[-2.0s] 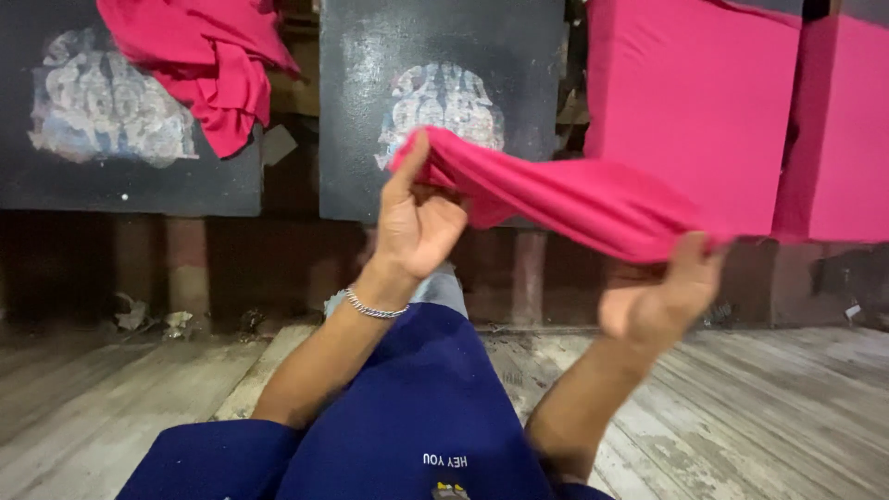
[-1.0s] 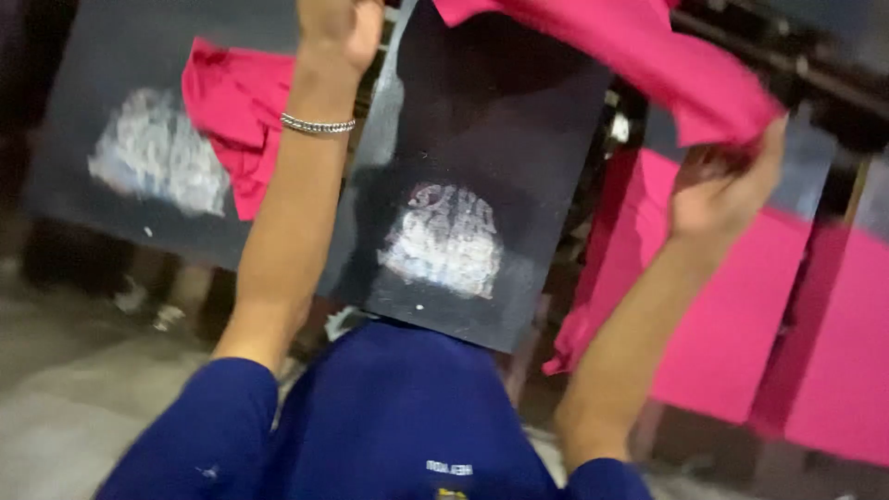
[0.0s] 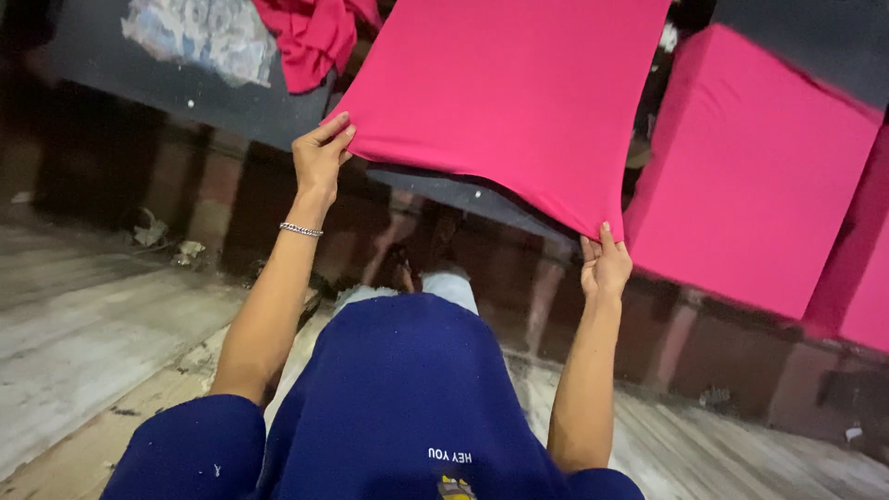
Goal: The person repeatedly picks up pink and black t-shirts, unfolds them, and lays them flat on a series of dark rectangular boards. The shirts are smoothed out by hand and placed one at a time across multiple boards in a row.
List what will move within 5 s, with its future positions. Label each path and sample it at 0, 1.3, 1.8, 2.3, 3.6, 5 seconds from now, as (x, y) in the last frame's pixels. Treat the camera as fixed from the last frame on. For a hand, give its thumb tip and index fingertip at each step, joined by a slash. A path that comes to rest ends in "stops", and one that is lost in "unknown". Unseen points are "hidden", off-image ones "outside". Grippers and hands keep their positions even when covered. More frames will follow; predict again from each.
pink t-shirt: (507, 97) (517, 57) (497, 63) stops
pink t-shirt: (313, 31) (313, 31) (313, 31) (328, 0) outside outside
left hand: (353, 129)/(341, 110) outside outside outside outside outside
right hand: (603, 222)/(606, 222) (662, 43)/(644, 47) (677, 27)/(674, 37) (342, 238)/(334, 234) outside (374, 114)/(379, 124)

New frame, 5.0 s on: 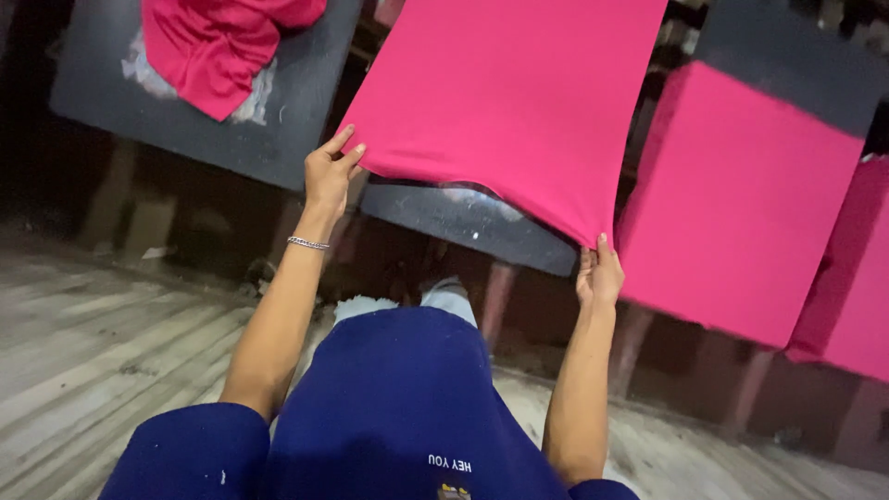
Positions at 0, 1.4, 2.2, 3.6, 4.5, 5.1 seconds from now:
pink t-shirt: (507, 97) (505, 94) (517, 102) (439, 100) stops
pink t-shirt: (215, 42) (215, 42) (215, 42) outside (207, 46) (204, 61)
left hand: (364, 145)/(350, 123) outside/(421, 1) outside (239, 85)/(220, 70) (164, 169)/(152, 173) outside
right hand: (602, 233)/(604, 241) (640, 85)/(607, 92) (644, 69)/(642, 90) (289, 160)/(305, 168) (307, 165)/(297, 166) (221, 175)/(225, 178)

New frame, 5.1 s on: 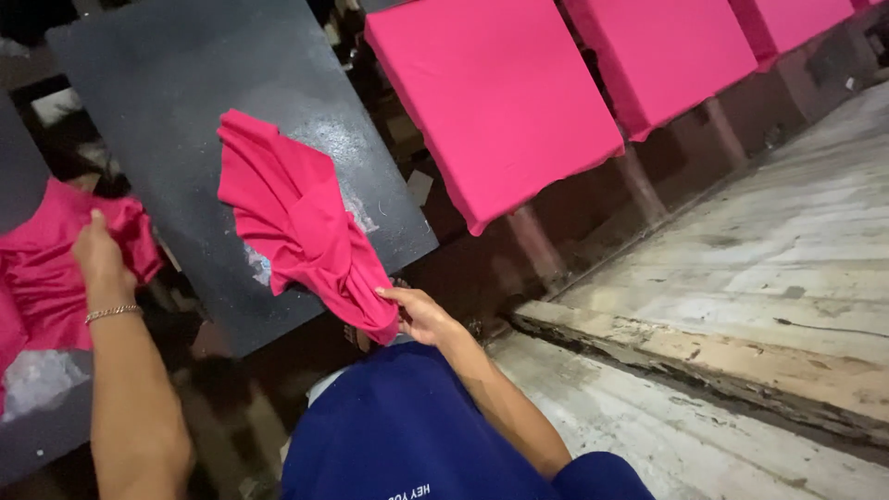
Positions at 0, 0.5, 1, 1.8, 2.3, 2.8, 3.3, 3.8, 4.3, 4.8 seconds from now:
pink t-shirt: (306, 222) (298, 215) (312, 248) (332, 266) (333, 241) (336, 248) (323, 280) (361, 277) (255, 151) outside
left hand: (97, 204)/(107, 209) (331, 270)/(308, 258) (289, 305)/(286, 304) (256, 330)/(267, 311) (345, 311)/(343, 299) (287, 307)/(285, 314) (302, 358)/(292, 315) (194, 391)/(166, 346) (24, 145)/outside unknown
right hand: (377, 286)/(373, 290) (366, 310)/(368, 308) (405, 257)/(412, 266) (474, 241)/(457, 243) (385, 286)/(361, 316) (378, 268)/(377, 286) (416, 212)/(408, 217) (567, 137)/(568, 138) outside outside

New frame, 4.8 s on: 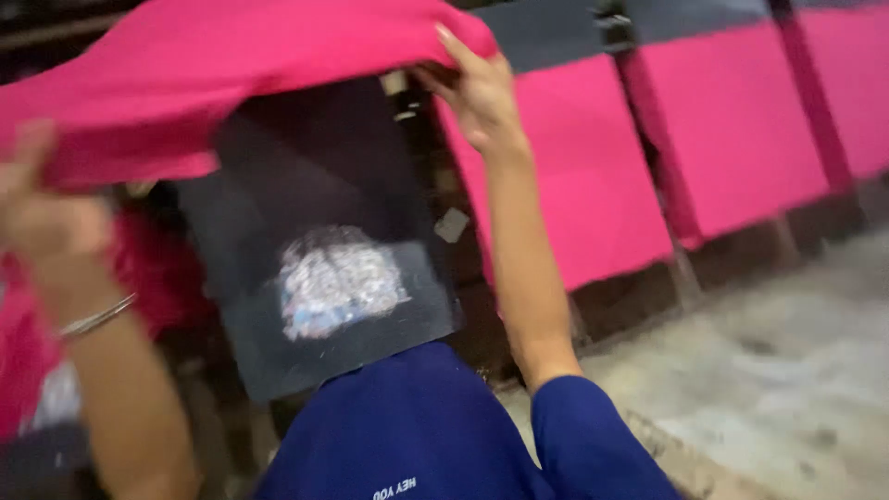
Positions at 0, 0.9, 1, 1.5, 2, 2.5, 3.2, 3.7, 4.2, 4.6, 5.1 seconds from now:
pink t-shirt: (236, 69) (315, 207) (324, 227) (333, 274) (339, 243) (345, 245) (342, 251) (358, 226) (334, 237) stops
pink t-shirt: (28, 333) (28, 333) (28, 333) (28, 333) (28, 333) (28, 333) (28, 333) (28, 333) (62, 317) (19, 380) (64, 386)
right hand: (446, 37)/(440, 32) (472, 256)/(478, 256) (479, 270)/(484, 267) (492, 324)/(493, 306) (476, 290)/(473, 281) (416, 121)/(415, 128) (420, 115)/(434, 108) (418, 325)/(453, 314) (151, 348)/(169, 340) outside/(18, 414) (74, 482)/(126, 457)

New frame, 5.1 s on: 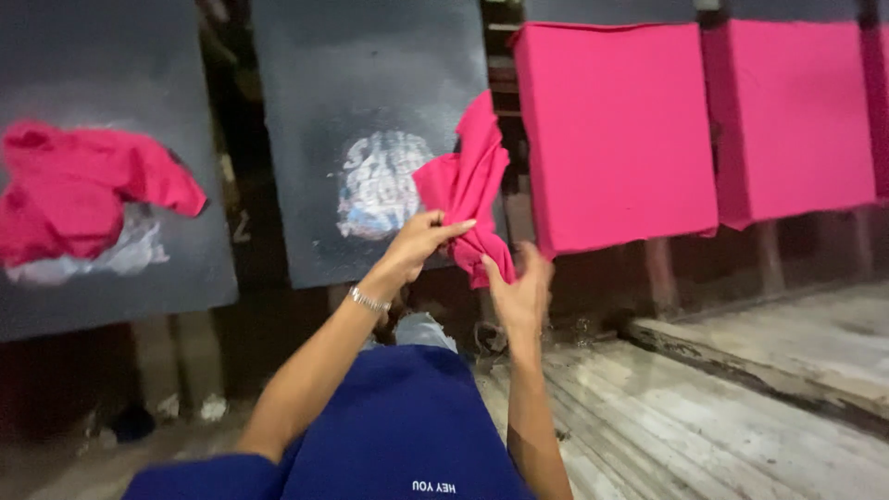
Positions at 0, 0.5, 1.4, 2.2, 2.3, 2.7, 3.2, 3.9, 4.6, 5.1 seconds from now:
pink t-shirt: (469, 187) (483, 214) (411, 72) (350, 46) (365, 72) (390, 141) (388, 217) (390, 138) (381, 125) (380, 121)
left hand: (475, 227)/(462, 231) (483, 263)/(471, 264) outside (227, 104)/(212, 105) (241, 131)/(224, 135) (276, 211)/(248, 199) (263, 265)/(254, 257) (252, 94)/(274, 106) (235, 40)/(234, 48) (358, 151)/(334, 112)
right hand: (478, 261)/(499, 256) (504, 276)/(494, 271) outside (494, 91)/(497, 90) (504, 114)/(509, 118) (548, 186)/(555, 195) (544, 242)/(551, 251) (500, 84)/(474, 97) (510, 43)/(515, 55) (438, 141)/(465, 115)

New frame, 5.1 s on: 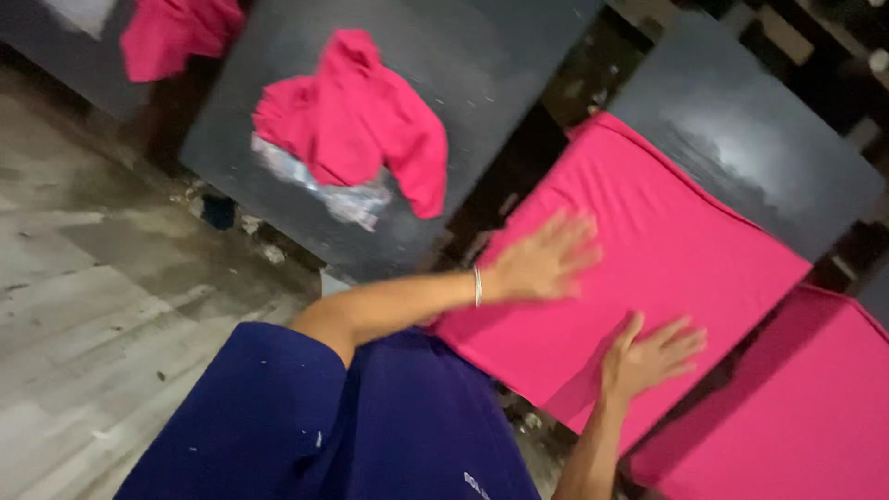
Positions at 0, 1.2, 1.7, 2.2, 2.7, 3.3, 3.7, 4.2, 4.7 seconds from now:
pink t-shirt: (625, 271) (364, 301) stops
pink t-shirt: (354, 122) (324, 159) (404, 243) (361, 233) (340, 258) (397, 94) outside (431, 3) (393, 83)
left hand: (582, 280)/(597, 232) (277, 254)/(280, 240) (370, 187)/(377, 189) (326, 235)/(334, 234) (325, 223)/(340, 235) outside outside outside (223, 75)/(215, 41)
right hand: (649, 316)/(696, 320) (296, 260)/(292, 249) (422, 340)/(439, 353) (353, 262)/(339, 233) (345, 345)/(353, 331) (672, 169)/(670, 156) (708, 45)/(739, 39) (532, 185)/(537, 187) (479, 265)/(491, 270)

